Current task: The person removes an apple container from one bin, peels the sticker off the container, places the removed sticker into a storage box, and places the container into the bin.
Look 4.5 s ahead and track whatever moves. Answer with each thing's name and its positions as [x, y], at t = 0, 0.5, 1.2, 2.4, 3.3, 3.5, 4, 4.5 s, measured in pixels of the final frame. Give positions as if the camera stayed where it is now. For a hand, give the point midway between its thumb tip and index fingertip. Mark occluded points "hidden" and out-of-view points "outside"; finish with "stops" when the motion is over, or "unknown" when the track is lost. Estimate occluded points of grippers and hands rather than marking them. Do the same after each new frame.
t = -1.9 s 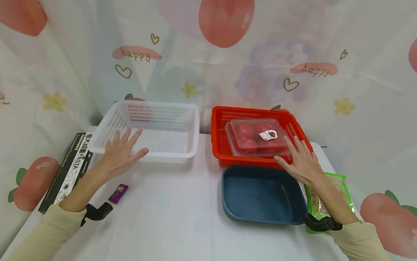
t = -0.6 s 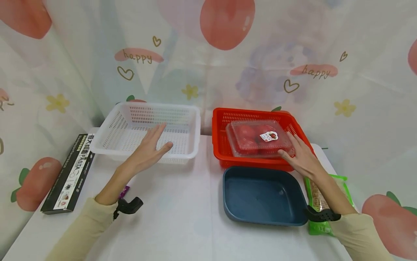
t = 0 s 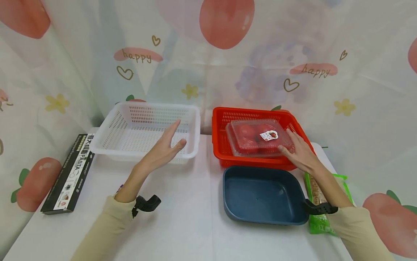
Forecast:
left hand: [192, 129] [210, 133] [227, 138] [231, 144] stops
right hand: [290, 139] [289, 137] [285, 131] [281, 133] stops

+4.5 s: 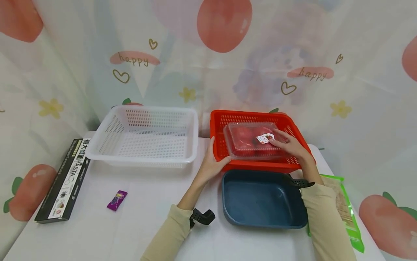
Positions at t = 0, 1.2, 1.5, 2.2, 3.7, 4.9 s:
clear plastic container of apples: [255, 141] [260, 138] [261, 137] [260, 137] [266, 129] [273, 141]
white fruit label sticker: [265, 138] [269, 135] [269, 135] [268, 133] [276, 127] [288, 141]
right hand: [280, 135] [287, 129] [288, 129] [288, 129] [300, 121] [313, 135]

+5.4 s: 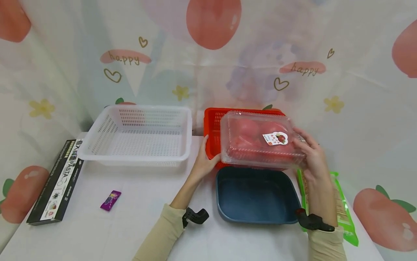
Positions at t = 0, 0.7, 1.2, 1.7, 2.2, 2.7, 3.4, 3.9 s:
clear plastic container of apples: [261, 139] [258, 139] [248, 142] [243, 143] [233, 146] [211, 159] [186, 184] [167, 198]
white fruit label sticker: [276, 138] [272, 138] [261, 140] [255, 142] [246, 145] [227, 157] [202, 183] [182, 196]
left hand: [223, 143] [223, 131] [224, 131] [219, 132] [210, 136] [188, 149] [163, 176] [147, 191]
right hand: [301, 132] [297, 131] [286, 132] [280, 134] [272, 138] [253, 153] [227, 178] [206, 194]

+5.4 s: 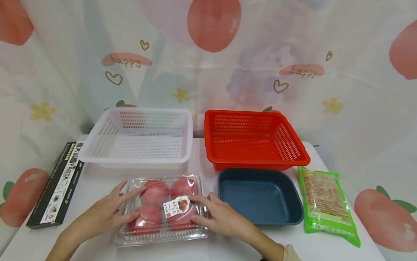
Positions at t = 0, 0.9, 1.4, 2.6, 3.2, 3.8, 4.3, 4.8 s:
left hand: [151, 200] [154, 191] [155, 183] stops
right hand: [197, 208] [180, 205] [169, 205] [172, 205] [173, 202] [172, 201] [171, 202] [175, 203]

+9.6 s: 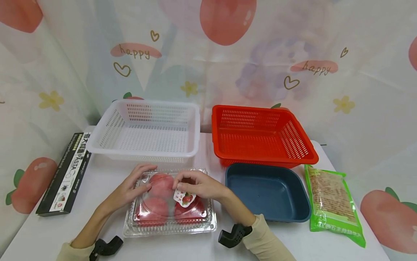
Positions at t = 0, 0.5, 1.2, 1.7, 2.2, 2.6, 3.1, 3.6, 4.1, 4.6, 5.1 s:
white fruit label sticker: [184, 197] [181, 189] [182, 189] [183, 191] [213, 196] [244, 191] [255, 193] [257, 194] [256, 193] [255, 190] [254, 191]
right hand: [184, 188] [181, 184] [182, 182] [186, 184] [215, 194] [246, 190] [258, 191] [260, 191] [259, 193] stops

